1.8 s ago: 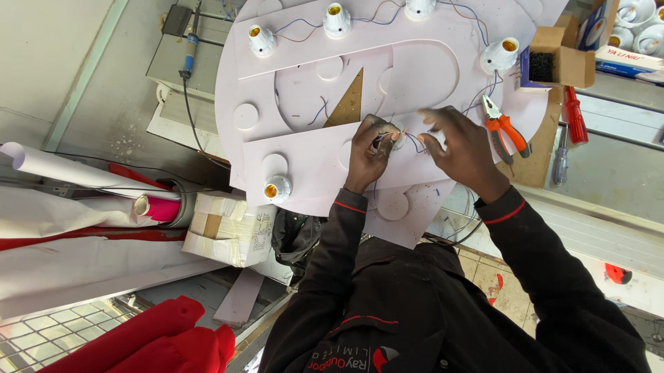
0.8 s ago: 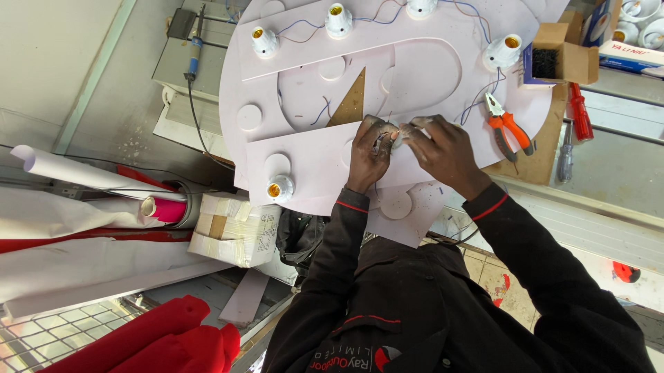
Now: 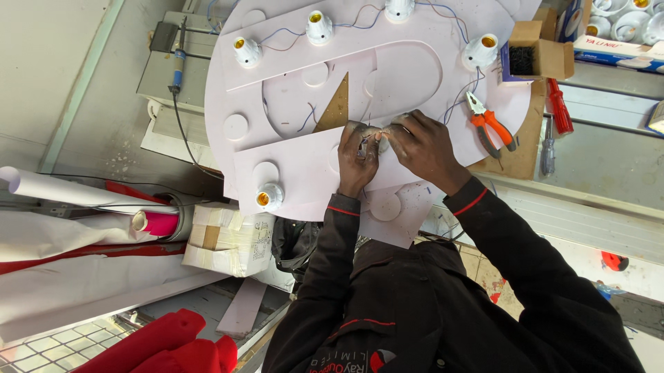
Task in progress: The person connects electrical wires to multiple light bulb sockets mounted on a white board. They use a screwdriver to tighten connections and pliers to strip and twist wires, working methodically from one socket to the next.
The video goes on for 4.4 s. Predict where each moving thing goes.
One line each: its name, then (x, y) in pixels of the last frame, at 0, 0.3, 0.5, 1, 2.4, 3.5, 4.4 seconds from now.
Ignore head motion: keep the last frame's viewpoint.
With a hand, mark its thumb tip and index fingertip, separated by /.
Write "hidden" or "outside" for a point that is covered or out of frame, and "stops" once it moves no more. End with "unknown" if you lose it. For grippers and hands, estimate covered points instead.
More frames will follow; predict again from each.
thin blue wire: (378, 139) (380, 139) (396, 141) (380, 137) (397, 141) (383, 137) (380, 139)
right hand: (385, 131)/(390, 130) (386, 133)/(385, 144) (395, 128)/(398, 122) (385, 129)/(389, 133) (396, 127)/(401, 121) (392, 132)/(393, 132) (390, 140)/(382, 148)

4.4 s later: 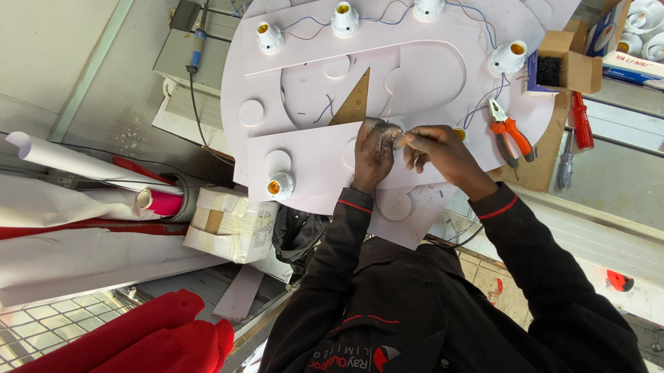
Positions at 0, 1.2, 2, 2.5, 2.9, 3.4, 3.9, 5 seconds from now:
thin blue wire: (396, 137) (398, 131) (401, 138) (397, 138) (403, 135) (379, 144) (393, 185) (393, 185)
thin brown wire: hidden hidden hidden hidden hidden hidden (370, 155) (394, 180)
left hand: (394, 130)/(397, 131) (399, 130)/(399, 131) (400, 133)/(401, 134) (398, 135)/(401, 135) (394, 135)/(399, 133) (387, 129)/(390, 126) (370, 122)/(370, 114) (391, 132)/(393, 127)
right hand: (407, 139)/(398, 147) (413, 132)/(416, 129) (410, 136)/(415, 130) (419, 130)/(409, 136) (405, 137)/(406, 138) (402, 150)/(400, 145) (400, 139)/(401, 138) (393, 136)/(392, 134)

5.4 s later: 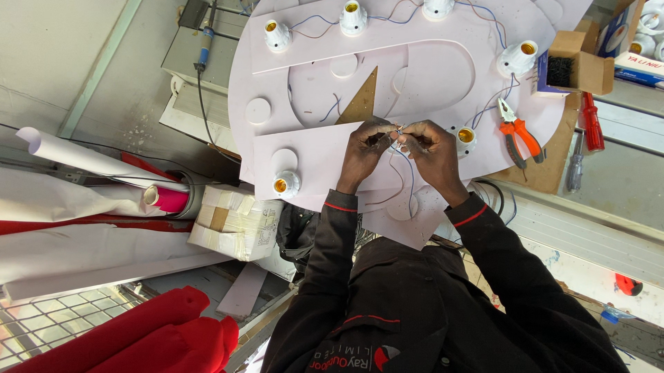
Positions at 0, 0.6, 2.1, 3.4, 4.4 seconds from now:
thin blue wire: (412, 181) (412, 181) (399, 196) (397, 187) (405, 198)
left hand: (397, 132)/(398, 126) (399, 134)/(402, 133) (402, 133)/(405, 133) (404, 141)/(414, 133) (402, 132)/(403, 128)
right hand: (401, 136)/(403, 132) (401, 138)/(405, 134) (430, 127)/(436, 123) (422, 136)/(423, 146) (415, 131)/(419, 130)

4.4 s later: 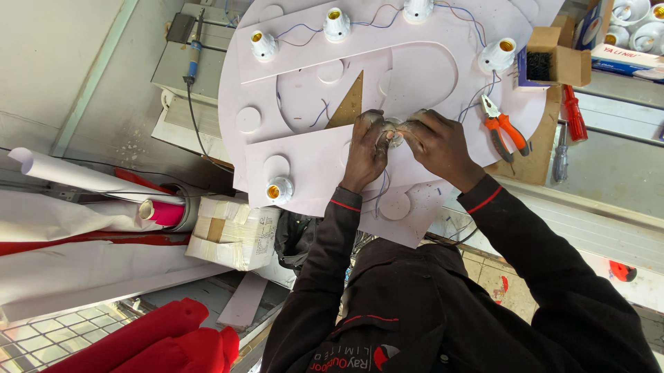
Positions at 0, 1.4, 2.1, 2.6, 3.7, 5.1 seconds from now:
left hand: (389, 131)/(389, 128) (392, 135)/(391, 133) (393, 130)/(393, 129) (400, 134)/(404, 130) (402, 134)/(405, 134) (388, 133)/(387, 128)
right hand: (400, 130)/(404, 129) (400, 125)/(403, 129) (406, 124)/(410, 125) (412, 124)/(418, 136) (408, 130)/(407, 128) (402, 137)/(403, 135)

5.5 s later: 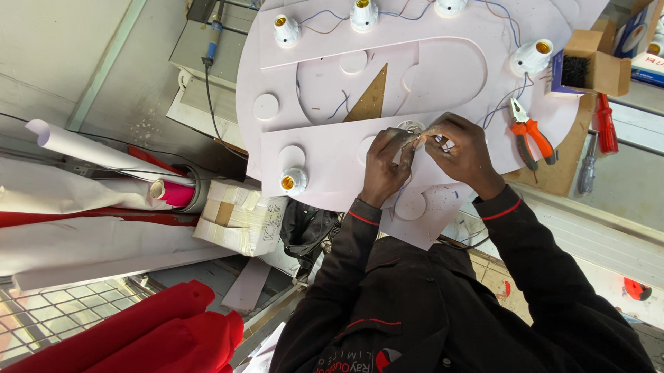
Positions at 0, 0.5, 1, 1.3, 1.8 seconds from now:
thin blue wire: (399, 194) (396, 207) (396, 205) stops

